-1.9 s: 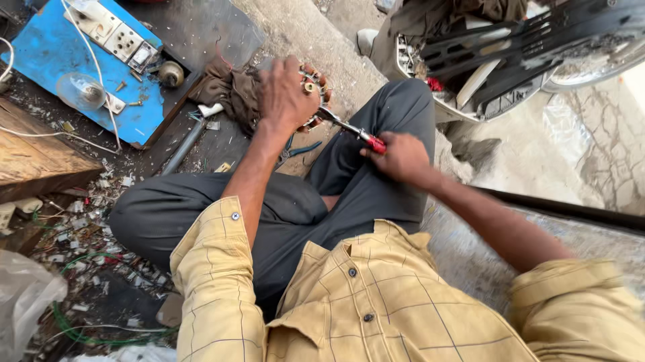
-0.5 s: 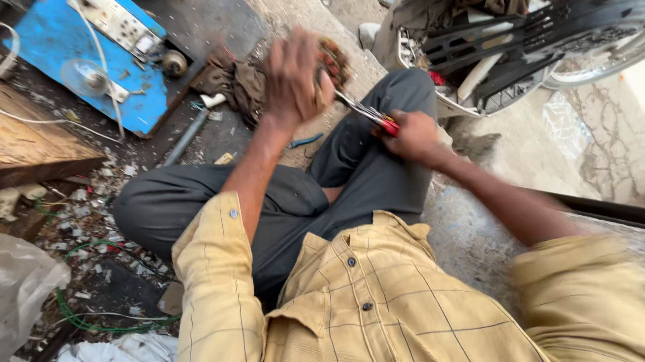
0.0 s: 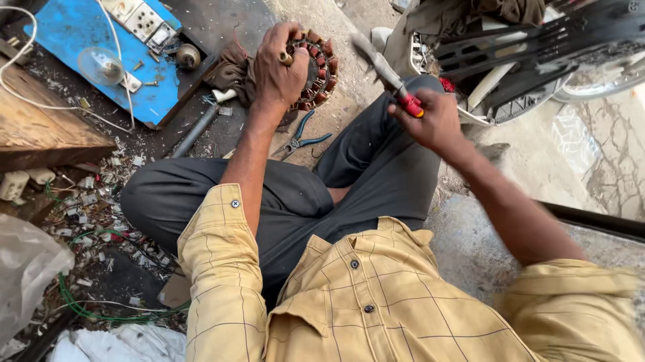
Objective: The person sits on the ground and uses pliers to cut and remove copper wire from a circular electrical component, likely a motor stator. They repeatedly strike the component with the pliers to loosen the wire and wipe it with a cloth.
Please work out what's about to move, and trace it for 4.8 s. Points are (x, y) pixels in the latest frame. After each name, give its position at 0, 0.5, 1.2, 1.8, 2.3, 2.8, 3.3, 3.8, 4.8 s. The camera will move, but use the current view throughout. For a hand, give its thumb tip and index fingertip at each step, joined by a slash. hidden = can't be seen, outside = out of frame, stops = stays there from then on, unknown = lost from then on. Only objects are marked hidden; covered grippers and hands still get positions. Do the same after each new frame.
round motor stator with copper coils: (305, 70) (297, 56) (297, 48) (302, 53) (308, 56) (318, 77) (318, 90) (315, 94) (297, 75)
metal snips with red and yellow handles: (400, 90) (394, 112) (365, 101) (395, 103) (403, 102) (404, 116) (382, 127) (380, 128) (414, 111)
left hand: (294, 48)/(294, 33) (291, 34)/(283, 9) (286, 15)/(278, 5) (303, 29)/(293, 1) (314, 36)/(307, 8) (326, 63)/(326, 38) (333, 76)/(324, 63) (325, 84)/(314, 81) (287, 34)/(287, 28)
right hand: (392, 111)/(409, 105) (405, 141)/(402, 145) (365, 136)/(363, 130) (414, 140)/(413, 127) (420, 140)/(421, 127) (420, 143)/(412, 129) (382, 143)/(402, 135) (390, 144)/(401, 137) (421, 130)/(433, 101)

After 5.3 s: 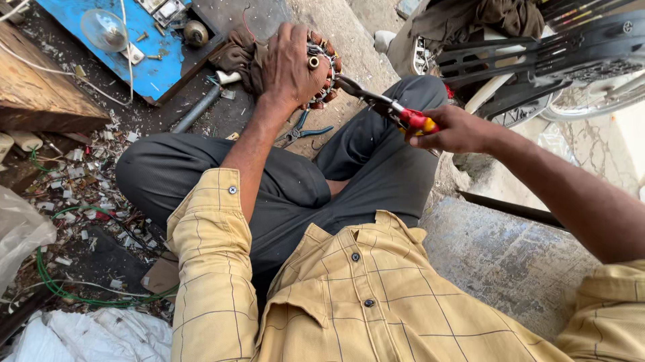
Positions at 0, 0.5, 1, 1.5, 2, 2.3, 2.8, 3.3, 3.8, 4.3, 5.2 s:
round motor stator with copper coils: (309, 70) (323, 75) (321, 78) (313, 77) (301, 69) (301, 65) (319, 69) (323, 75) (312, 77) (303, 66) (330, 65)
metal snips with red and yellow handles: (396, 113) (394, 128) (386, 121) (410, 116) (421, 93) (392, 120) (393, 120) (383, 119) (413, 109) (418, 98) (401, 116)
left hand: (320, 55)/(307, 32) (333, 62)/(324, 53) (349, 65)/(335, 45) (329, 62)/(318, 45) (297, 28)/(288, 22) (307, 37)/(291, 18) (322, 49)/(317, 34) (341, 59)/(326, 22) (318, 45)/(306, 24) (315, 36)/(297, 10) (338, 64)/(331, 30)
right hand: (415, 144)/(414, 138) (400, 153)/(397, 149) (385, 131)/(403, 126) (398, 117)/(412, 116) (418, 116)/(441, 116) (408, 152)/(407, 148) (403, 147)/(401, 134) (383, 135)/(400, 130) (395, 114)/(411, 110) (413, 124)/(426, 134) (405, 141)/(404, 131)

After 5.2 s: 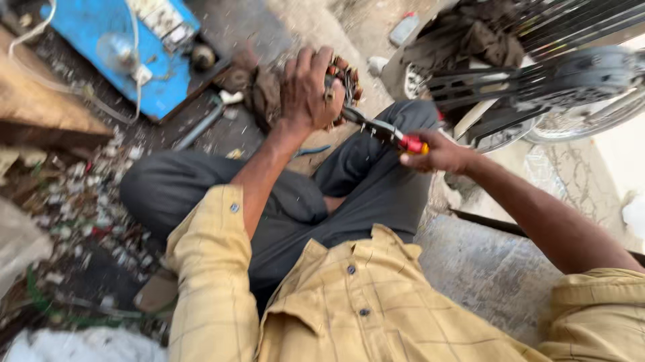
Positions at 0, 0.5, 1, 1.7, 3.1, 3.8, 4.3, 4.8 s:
round motor stator with copper coils: (329, 88) (328, 97) (323, 101) (322, 95) (305, 69) (327, 66) (306, 90) (276, 112)
metal snips with red and yellow handles: (395, 137) (385, 141) (384, 139) (387, 134) (397, 123) (391, 122) (403, 113) (380, 114)
left hand: (336, 88)/(330, 56) (331, 94)/(326, 70) (332, 91)/(323, 61) (337, 82)/(326, 53) (307, 54)/(296, 22) (330, 62)/(325, 22) (306, 64)/(315, 56) (270, 93)/(256, 79)
right hand: (400, 160)/(398, 150) (385, 161)/(395, 158) (379, 157)/(396, 145) (387, 152)/(406, 147) (407, 157)/(403, 144) (389, 150)/(406, 136) (394, 121)/(413, 115) (384, 144)/(378, 136)

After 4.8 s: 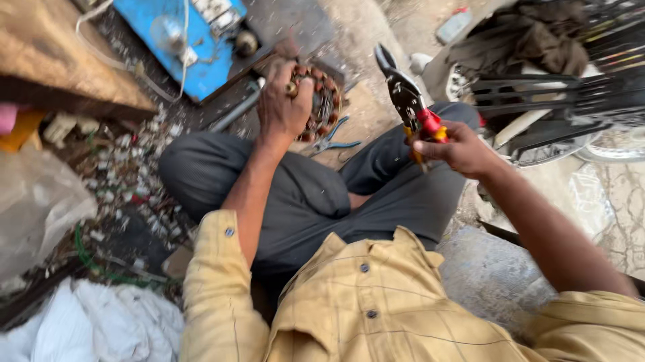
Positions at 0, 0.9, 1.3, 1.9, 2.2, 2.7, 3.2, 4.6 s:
round motor stator with copper coils: (310, 103) (314, 101) (313, 100) (317, 102) (312, 92) (316, 91) (322, 91) (344, 107)
metal snips with red and yellow handles: (416, 115) (392, 150) (374, 149) (359, 154) (402, 146) (423, 137) (401, 149) (396, 150)
left hand: (307, 84)/(294, 68) (321, 91)/(304, 60) (325, 93)/(301, 60) (313, 76)/(308, 69) (309, 69)/(291, 54) (318, 76)/(293, 49) (331, 84)/(306, 49) (356, 100)/(346, 80)
right hand: (416, 146)/(411, 137) (400, 180)/(409, 170) (382, 170)/(376, 177) (386, 174)/(382, 156) (413, 182)/(409, 165) (428, 175)/(429, 161) (411, 182)/(417, 177) (398, 163)/(417, 164)

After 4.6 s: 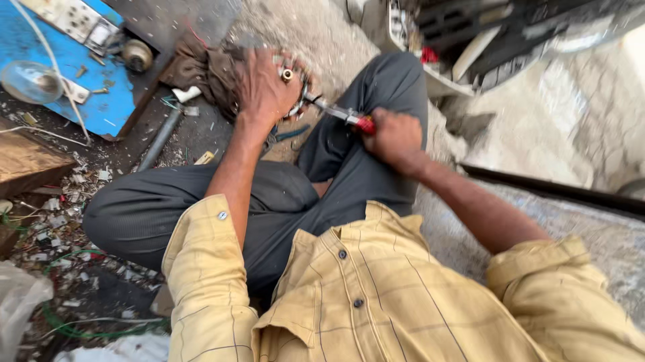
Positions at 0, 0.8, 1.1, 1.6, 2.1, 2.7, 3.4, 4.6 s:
round motor stator with copper coils: (282, 88) (251, 64) (255, 68) (263, 64) (261, 57) (300, 74) (259, 74) (245, 92)
metal snips with red and yellow handles: (352, 118) (371, 104) (393, 88) (354, 108) (354, 110) (382, 116) (390, 59) (298, 101)
left hand: (292, 78)/(275, 56) (238, 39)/(232, 33) (225, 42)/(227, 40) (263, 47)/(227, 25) (265, 44)/(224, 15) (300, 76)/(282, 35) (260, 52)/(233, 40) (256, 133)/(244, 103)
right hand: (358, 131)/(377, 126) (377, 123)/(390, 104) (402, 114)/(407, 89) (377, 139)/(380, 129) (376, 141)/(386, 138) (380, 140)/(387, 127) (376, 73)/(407, 67) (268, 99)/(255, 83)

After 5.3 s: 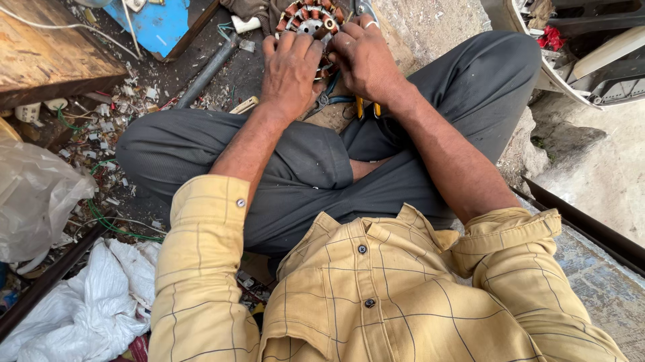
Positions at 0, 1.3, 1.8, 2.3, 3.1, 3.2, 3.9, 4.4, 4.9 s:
round motor stator with copper coils: (312, 35) (326, 25) (323, 30) (317, 11) (320, 14) (327, 18) (362, 81) (318, 30) (314, 30)
metal snips with red and yellow handles: (367, 62) (378, 35) (365, 45) (395, 60) (418, 104) (420, 105) (473, 91) (450, 69) (414, 86)
left hand: (322, 83)/(319, 46) (179, 67)/(140, 37) (349, 13)/outside outside outside (332, 3)/outside (380, 57)/(366, 36) (336, 14)/outside (348, 18)/outside
right hand: (333, 55)/(332, 47) (369, 67)/(385, 42) (343, 85)/(368, 62) (392, 90)/(390, 83) (431, 142)/(430, 129) (430, 145)/(427, 130) (461, 104)/(479, 97) (431, 99)/(434, 102) (418, 129)/(412, 122)

